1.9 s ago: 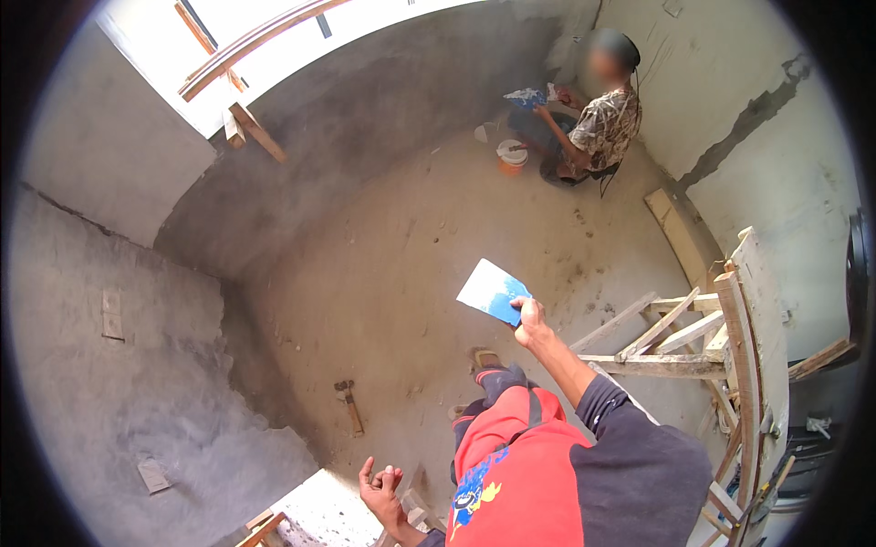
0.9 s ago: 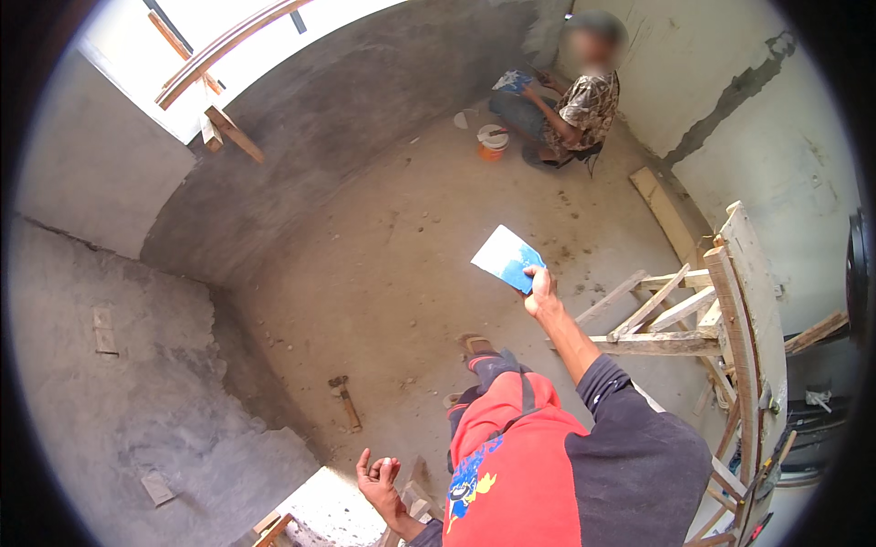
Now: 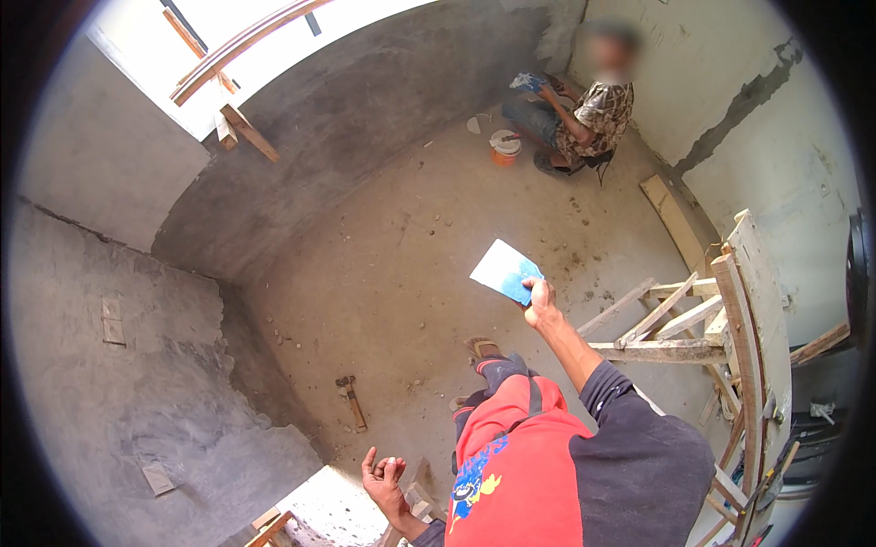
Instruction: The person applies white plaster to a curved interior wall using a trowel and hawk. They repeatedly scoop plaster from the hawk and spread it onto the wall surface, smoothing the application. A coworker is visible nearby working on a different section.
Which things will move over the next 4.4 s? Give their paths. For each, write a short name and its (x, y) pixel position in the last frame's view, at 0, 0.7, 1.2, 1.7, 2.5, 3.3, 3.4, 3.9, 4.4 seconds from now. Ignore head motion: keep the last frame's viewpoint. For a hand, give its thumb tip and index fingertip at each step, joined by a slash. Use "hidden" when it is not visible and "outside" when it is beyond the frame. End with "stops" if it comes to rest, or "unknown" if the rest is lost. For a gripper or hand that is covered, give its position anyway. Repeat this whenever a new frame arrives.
blue plastic scraper with white-coated edge: (508, 272) (503, 276) (478, 307) (465, 293) (366, 416) (350, 443) (345, 434) (301, 396) (288, 398)
blue plastic scraper loaded with plaster: hidden hidden hidden outside outside outside outside (281, 542) (289, 534)
left hand: (393, 460)/(374, 450) (393, 460)/(374, 450) (399, 455)/(383, 446) (426, 460)/(413, 456) outside outside outside (341, 533)/(345, 529) (356, 528)/(361, 526)
right hand: (525, 280)/(524, 277) (521, 285)/(521, 281) (495, 311)/(495, 307) (482, 284)/(472, 287) (371, 407)/(369, 406) (357, 437)/(358, 431) (352, 427)/(353, 421) (306, 377)/(302, 376) (295, 392)/(289, 386)

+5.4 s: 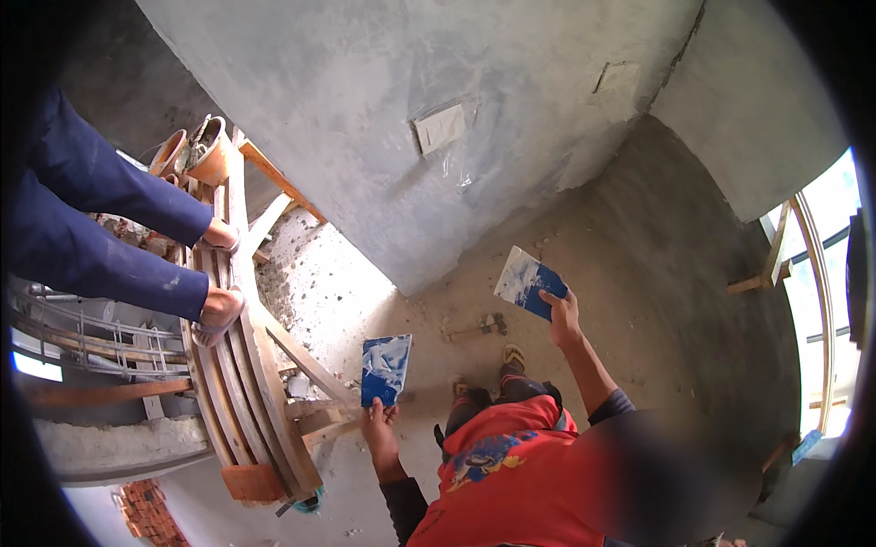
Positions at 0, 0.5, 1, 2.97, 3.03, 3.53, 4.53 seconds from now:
blue plastic scraper with white-coated edge: (531, 284) (527, 269) (535, 271) (524, 289) (528, 293) (511, 325) (498, 338)
blue plastic scraper loaded with plaster: (385, 371) (397, 351) (444, 346) (469, 328) (467, 332) (424, 375) (388, 384)
left hand: (375, 399)/(376, 394) (392, 391)/(389, 389) (427, 393)/(425, 392) (448, 377)/(441, 372) (445, 380)/(441, 375) (411, 407)/(416, 404) (380, 406)/(381, 399)
right hand: (543, 292)/(544, 283) (539, 276)/(537, 270) (547, 275)/(545, 271) (543, 286)/(536, 284) (545, 290)/(538, 289) (527, 322)/(521, 318) (516, 341)/(511, 334)

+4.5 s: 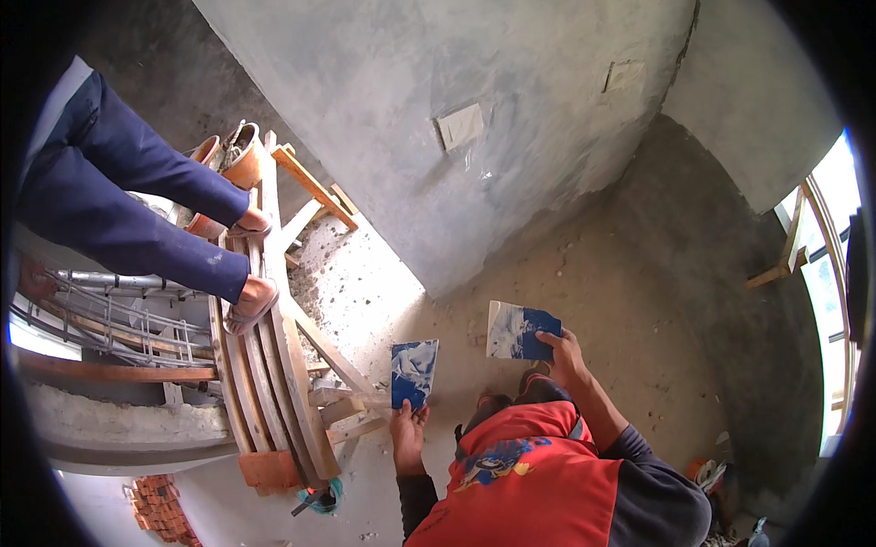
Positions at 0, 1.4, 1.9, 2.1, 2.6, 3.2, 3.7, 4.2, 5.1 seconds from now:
blue plastic scraper with white-coated edge: (523, 332) (566, 330) (543, 307) (534, 309) (499, 297) (466, 274) (482, 277) (450, 278) (404, 294)
blue plastic scraper loaded with plaster: (413, 373) (428, 356) (401, 344) (396, 346) (385, 323) (403, 340) (417, 332) (415, 334) (385, 353)
left hand: (404, 401)/(406, 395) (411, 384)/(412, 382) (388, 373)/(392, 375) (382, 369)/(386, 374) (366, 340)/(370, 338) (389, 355)/(388, 349) (403, 351)/(405, 345) (403, 353)/(401, 348) (383, 372)/(377, 373)
right hand: (540, 335)/(536, 329) (575, 339)/(572, 328) (551, 319)/(550, 313) (540, 326)/(541, 321) (511, 300)/(506, 296) (476, 285)/(477, 277) (491, 288)/(490, 283) (466, 288)/(457, 280) (412, 310)/(408, 296)

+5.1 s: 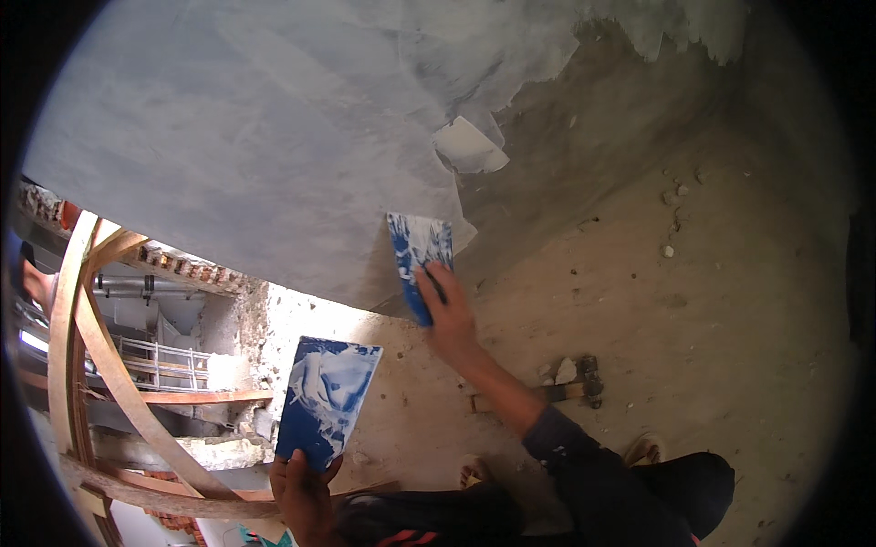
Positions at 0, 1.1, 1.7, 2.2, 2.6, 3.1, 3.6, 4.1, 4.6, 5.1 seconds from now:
blue plastic scraper with white-coated edge: (420, 263) (477, 272) (462, 220) (527, 140) (526, 176) (489, 243) (550, 111) (598, 74) (503, 329) (468, 384)
blue plastic scraper loaded with plaster: (326, 401) (335, 399) (336, 395) (345, 400) (351, 410) (337, 403) (337, 399) (351, 389) (406, 389) (420, 406)
left hand: (290, 453)/(294, 441) (303, 448)/(306, 434) (305, 443)/(311, 432) (308, 448)/(312, 433) (315, 462)/(319, 440) (308, 453)/(312, 440) (306, 448)/(311, 434) (321, 445)/(325, 428) (352, 405)/(369, 391) (371, 412)/(384, 397)
right hand: (437, 304)/(423, 268) (503, 301)/(482, 275) (479, 266)/(465, 225) (551, 200)/(531, 153) (550, 224)/(527, 194) (527, 267)/(504, 244) (561, 171)/(552, 113) (600, 134)/(593, 81) (602, 331)/(526, 331) (554, 400)/(489, 398)

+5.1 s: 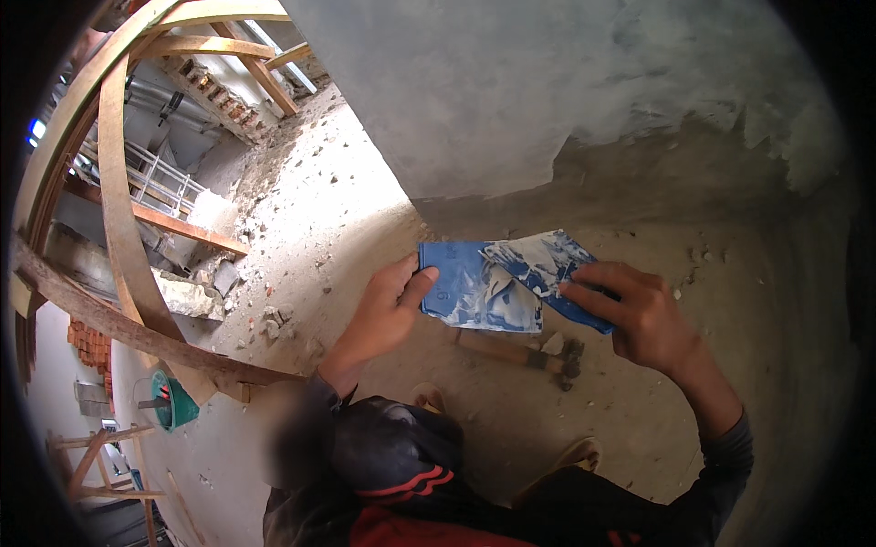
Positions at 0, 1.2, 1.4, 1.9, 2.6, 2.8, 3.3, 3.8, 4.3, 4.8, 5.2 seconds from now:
blue plastic scraper with white-coated edge: (550, 275) (542, 323) (542, 304) (543, 281) (518, 259) (508, 272) (509, 289) (516, 303) (709, 240) (705, 215) (724, 132)
blue plastic scraper loaded with plaster: (478, 286) (456, 287) (448, 287) (441, 263) (447, 260) (446, 263) (440, 260) (436, 258) (434, 270) (428, 281) (427, 295)
left hand: (432, 273)/(441, 267) (413, 283)/(413, 293) (407, 285)/(408, 292) (414, 297)/(412, 290) (421, 296)/(418, 293) (420, 300)/(414, 296) (413, 295)/(408, 294) (408, 295)/(402, 292) (397, 294)/(397, 284) (372, 318)/(367, 291) (370, 331)/(374, 312)
right hand: (604, 314)/(572, 287) (597, 356)/(558, 331) (591, 334)/(558, 303) (578, 301)/(559, 275) (551, 281)/(533, 259) (527, 297)/(521, 276) (529, 309)/(522, 290) (535, 319)/(534, 305) (723, 266)/(717, 257) (711, 239)/(710, 229) (707, 163)/(730, 143)

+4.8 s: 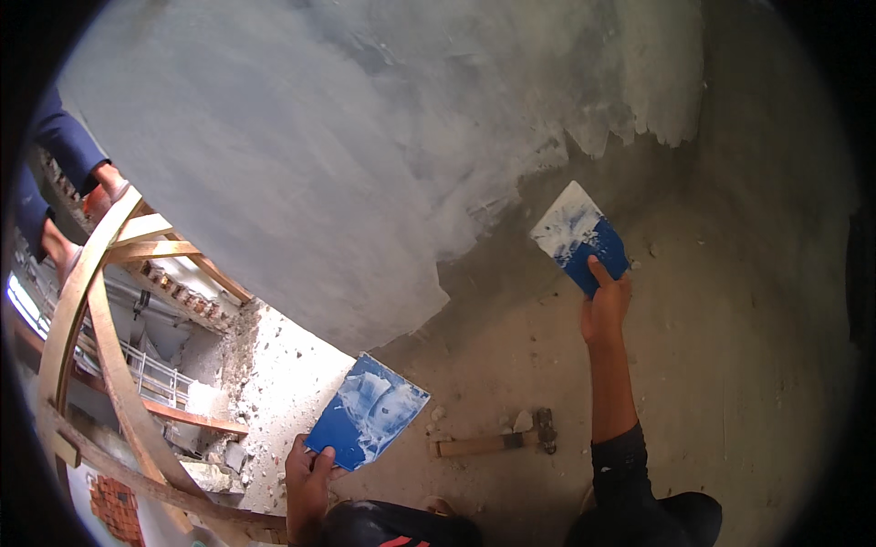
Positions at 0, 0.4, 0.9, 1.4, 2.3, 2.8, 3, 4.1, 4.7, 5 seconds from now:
blue plastic scraper with white-coated edge: (580, 238) (549, 157) (547, 215) (529, 264) (570, 190) (570, 204) (514, 232) (519, 207) (495, 255) (468, 353)
left hand: (331, 449)/(324, 431) (335, 459)/(336, 445) (331, 448)/(334, 436) (331, 447)/(334, 433) (327, 449)/(327, 436) (325, 453)/(323, 438) (324, 449)/(321, 435) (329, 449)/(330, 436) (334, 451)/(333, 438) (341, 451)/(339, 441)
right hand: (595, 255)/(595, 245) (554, 194)/(557, 164) (572, 251)/(554, 223) (556, 291)/(539, 266) (575, 232)/(573, 196) (563, 254)/(569, 218) (504, 278)/(514, 243) (518, 251)/(516, 206) (489, 302)/(487, 264) (495, 370)/(480, 353)

